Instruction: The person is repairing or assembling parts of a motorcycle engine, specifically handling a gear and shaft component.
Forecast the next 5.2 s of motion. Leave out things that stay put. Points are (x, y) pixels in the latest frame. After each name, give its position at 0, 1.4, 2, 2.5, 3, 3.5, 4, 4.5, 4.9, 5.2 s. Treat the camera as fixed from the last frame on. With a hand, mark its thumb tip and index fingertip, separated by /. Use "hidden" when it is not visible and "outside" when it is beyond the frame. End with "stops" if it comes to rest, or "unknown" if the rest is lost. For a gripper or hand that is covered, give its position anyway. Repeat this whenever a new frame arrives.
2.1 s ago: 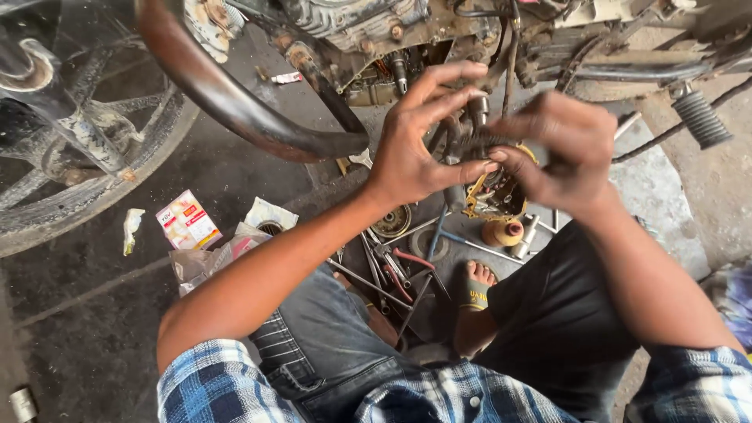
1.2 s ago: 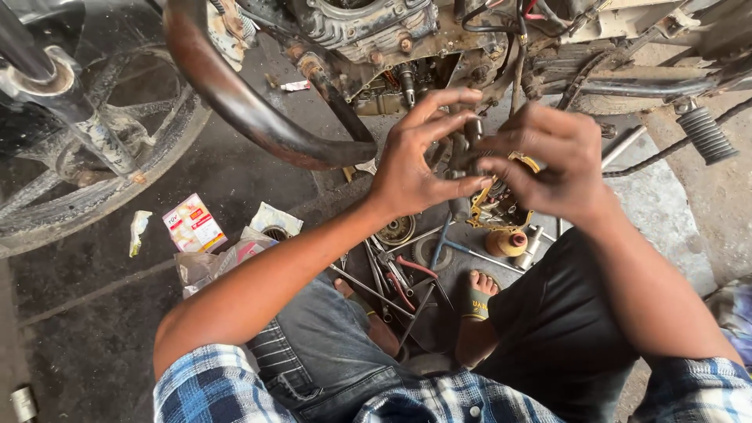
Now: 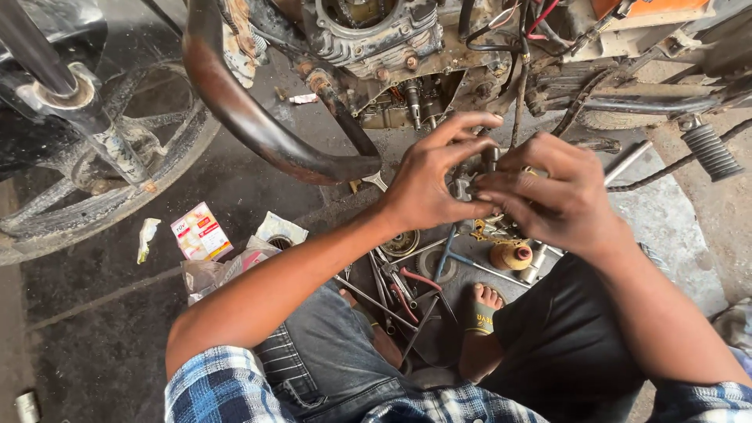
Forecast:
metal shaft with gear: (489, 174) (484, 133) (503, 173) (473, 132) (494, 162) (504, 168) (501, 165) stops
left hand: (493, 209)/(497, 147) (495, 171)/(484, 118) (505, 211)/(505, 146) (487, 166)/(470, 118) (501, 196)/(490, 132) (495, 206)/(506, 143) (494, 202)/(503, 138) stops
right hand: (497, 190)/(487, 177) (530, 183)/(525, 181) (500, 184)/(509, 169) (516, 171)/(513, 167) (500, 182)/(508, 158) (497, 202)/(505, 185) (500, 203)/(507, 184) (506, 197)/(507, 182) stops

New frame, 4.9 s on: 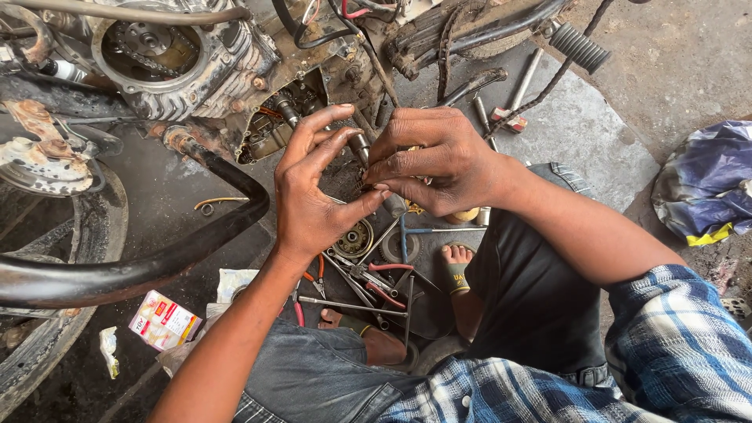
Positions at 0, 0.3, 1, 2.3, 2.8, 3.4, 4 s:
left hand: (386, 191)/(358, 132) (386, 191)/(359, 132) (385, 188)/(355, 131) (370, 182)/(317, 112) (384, 187)/(351, 132) (392, 186)/(367, 131) (378, 177)/(347, 127)
right hand: (385, 189)/(371, 179) (385, 188)/(372, 180) (390, 184)/(368, 178) (433, 145)/(414, 141) (378, 184)/(370, 155) (396, 167)/(386, 166) (379, 160)/(374, 137)

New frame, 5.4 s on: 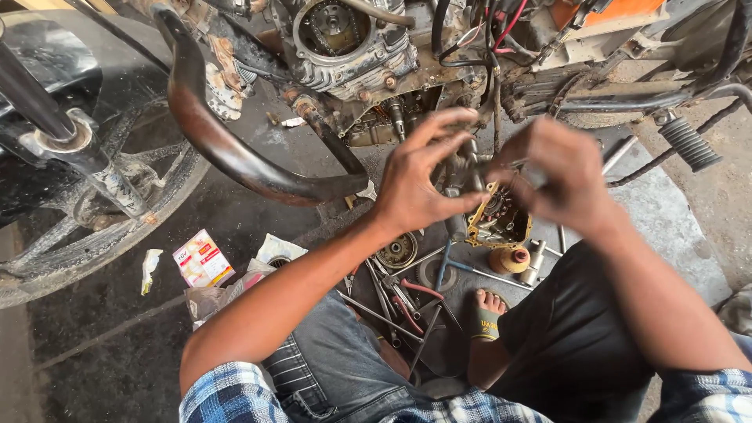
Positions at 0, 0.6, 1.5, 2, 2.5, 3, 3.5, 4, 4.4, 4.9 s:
metal shaft with gear: (472, 168) (474, 167) (473, 164) (461, 148) (476, 164) (463, 147) (479, 168) (468, 143) (479, 162) (462, 146)
left hand: (480, 198)/(475, 136) (481, 196)/(473, 137) (486, 196)/(475, 135) (475, 184)/(463, 124) (486, 193)/(477, 127) (481, 181)/(469, 122) (487, 198)/(481, 138) (482, 177)/(469, 131) (490, 192)/(478, 133) (487, 181)/(474, 124)
right hand: (493, 179)/(497, 168) (485, 184)/(494, 168) (491, 174)/(503, 159) (498, 167)/(499, 163) (486, 182)/(500, 161) (512, 165)/(517, 160) (486, 184)/(499, 169) (523, 160)/(525, 152) (494, 182)/(503, 159) (500, 175)/(504, 170)

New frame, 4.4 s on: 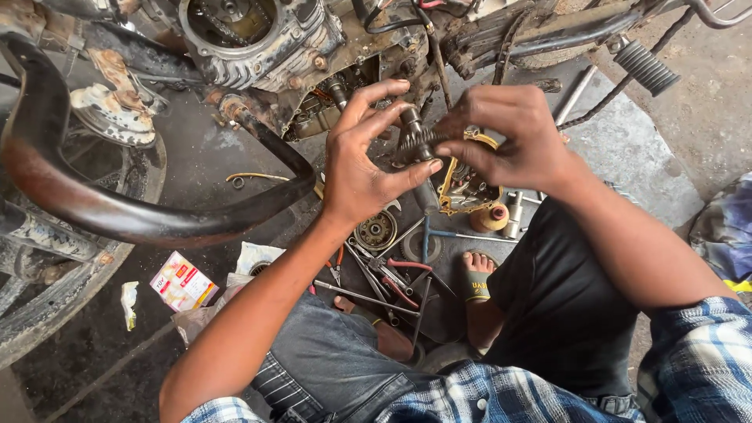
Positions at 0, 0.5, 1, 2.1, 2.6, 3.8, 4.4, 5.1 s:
metal shaft with gear: (418, 139) (396, 125) (426, 135) (476, 142) (477, 142) (475, 129) (463, 126) (462, 127)
left hand: (435, 167)/(412, 108) (429, 157)/(404, 99) (443, 169)/(422, 117) (492, 180)/(473, 116) (494, 179)/(475, 117) (494, 165)/(469, 101) (485, 163)/(462, 94) (484, 165)/(460, 97)
right hand: (437, 156)/(440, 130) (445, 146)/(448, 140) (445, 132)/(449, 118) (477, 146)/(494, 127) (476, 149)/(494, 128) (477, 138)/(498, 113) (469, 136)/(491, 115) (467, 139)/(492, 120)

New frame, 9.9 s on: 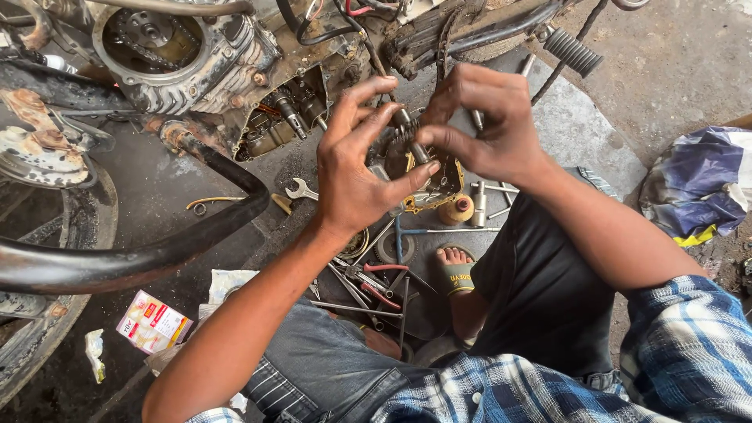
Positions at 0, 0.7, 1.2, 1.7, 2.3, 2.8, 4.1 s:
metal shaft with gear: (411, 136) (403, 139) (406, 142) (399, 127) (402, 134) (398, 135) (377, 117)
left hand: (430, 164)/(400, 103) (430, 163)/(392, 100) (428, 165)/(399, 104) (421, 151)/(387, 93) (421, 163)/(396, 105) (416, 159)/(387, 106) (401, 142)/(366, 93)
right hand: (417, 148)/(433, 127) (417, 146)/(430, 126) (416, 167)/(426, 144) (432, 132)/(431, 124) (414, 151)/(421, 139) (412, 134)/(423, 118) (424, 139)/(401, 99)

